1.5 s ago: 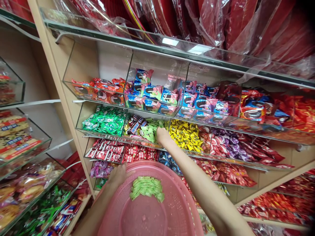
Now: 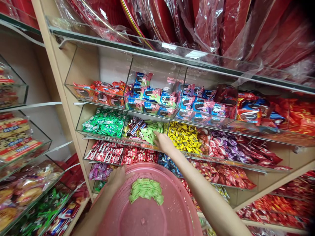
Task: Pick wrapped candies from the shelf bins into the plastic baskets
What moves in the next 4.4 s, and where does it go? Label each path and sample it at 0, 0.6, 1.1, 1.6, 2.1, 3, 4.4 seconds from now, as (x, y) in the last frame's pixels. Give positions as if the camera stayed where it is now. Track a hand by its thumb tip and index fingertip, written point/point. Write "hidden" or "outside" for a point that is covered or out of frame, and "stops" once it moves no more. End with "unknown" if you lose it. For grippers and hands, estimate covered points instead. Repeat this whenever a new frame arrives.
handful of light green candies: (156, 136) (156, 139) (151, 150) (149, 179) hidden hidden hidden
right hand: (155, 140)/(153, 133) (156, 140)/(154, 139) (152, 151)/(149, 146) (150, 179)/(147, 179) (144, 180)/(142, 180) (151, 178)/(150, 179) unknown

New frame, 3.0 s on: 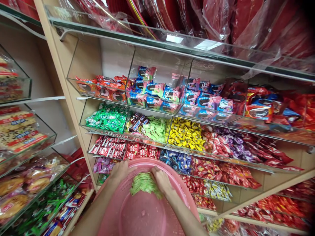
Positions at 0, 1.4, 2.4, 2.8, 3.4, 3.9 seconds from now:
handful of light green candies: hidden hidden (156, 131) (154, 131) (154, 141) (161, 177)

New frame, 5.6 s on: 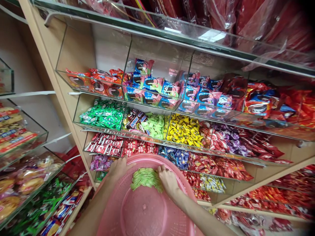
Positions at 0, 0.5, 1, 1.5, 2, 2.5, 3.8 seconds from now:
light green wrapped candy: hidden hidden hidden (150, 167) (158, 167) (157, 169) (175, 170)

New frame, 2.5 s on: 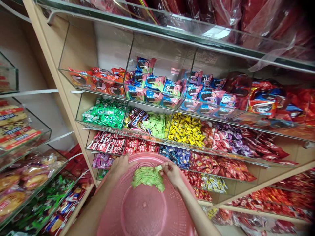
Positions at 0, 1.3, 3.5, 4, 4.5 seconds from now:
light green wrapped candy: (158, 168) (177, 169) hidden hidden hidden
right hand: (162, 164)/(162, 167) (172, 158)/(170, 162) unknown

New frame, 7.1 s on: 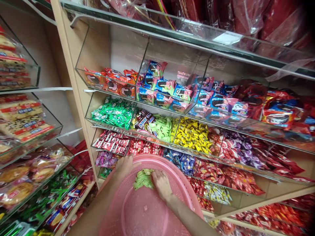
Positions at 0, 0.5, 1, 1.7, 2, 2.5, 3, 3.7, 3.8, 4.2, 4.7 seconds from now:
pink plastic basket: (148, 200) (148, 200) (148, 200) (148, 199) (148, 199) (150, 193) (149, 189) stops
right hand: (156, 176)/(152, 178) (157, 175)/(153, 177) (154, 174)/(152, 174) (151, 170)/(153, 170) (151, 148)/(152, 151) (164, 117)/(159, 114) (163, 124)/(158, 119) (168, 131)/(162, 126) (164, 126)/(160, 120) (155, 123)/(154, 123) (163, 127)/(157, 126)

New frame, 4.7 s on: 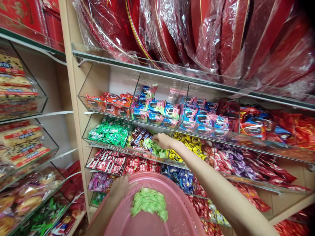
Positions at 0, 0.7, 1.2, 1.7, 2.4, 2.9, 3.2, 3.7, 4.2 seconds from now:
right hand: (158, 143)/(152, 142) (161, 148)/(155, 145) (163, 151)/(157, 146) (162, 151)/(159, 150) (154, 144)/(151, 142) (157, 144)/(153, 144) (154, 143)/(152, 144) (152, 143)/(149, 142) (153, 141)/(151, 141)

